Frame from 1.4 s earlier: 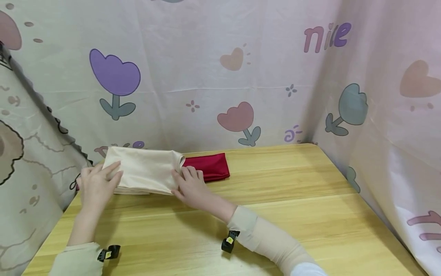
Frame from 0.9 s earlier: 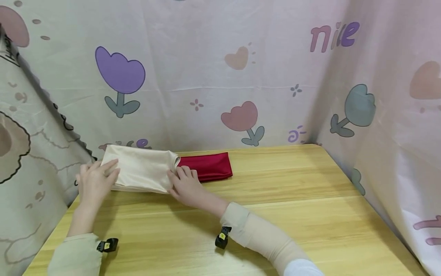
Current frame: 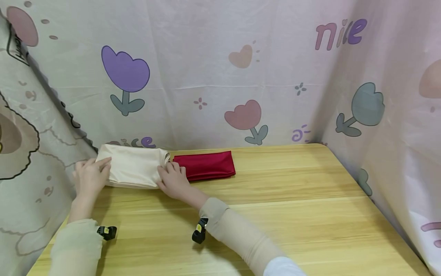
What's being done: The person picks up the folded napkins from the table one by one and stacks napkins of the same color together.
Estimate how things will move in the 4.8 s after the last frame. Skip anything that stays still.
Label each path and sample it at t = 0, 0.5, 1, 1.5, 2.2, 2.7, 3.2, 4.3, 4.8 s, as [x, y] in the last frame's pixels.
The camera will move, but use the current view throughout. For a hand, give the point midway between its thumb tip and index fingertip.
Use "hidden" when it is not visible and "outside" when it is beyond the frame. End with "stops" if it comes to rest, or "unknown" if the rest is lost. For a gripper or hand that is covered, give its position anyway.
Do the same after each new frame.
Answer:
left hand: [101, 162] [101, 162] [103, 164] [105, 167] [105, 170] [102, 171] [99, 171] [114, 161] [123, 154]
right hand: [151, 176] [146, 175] [146, 176] [147, 177] [149, 178] [150, 179] [154, 177] [168, 166] unknown

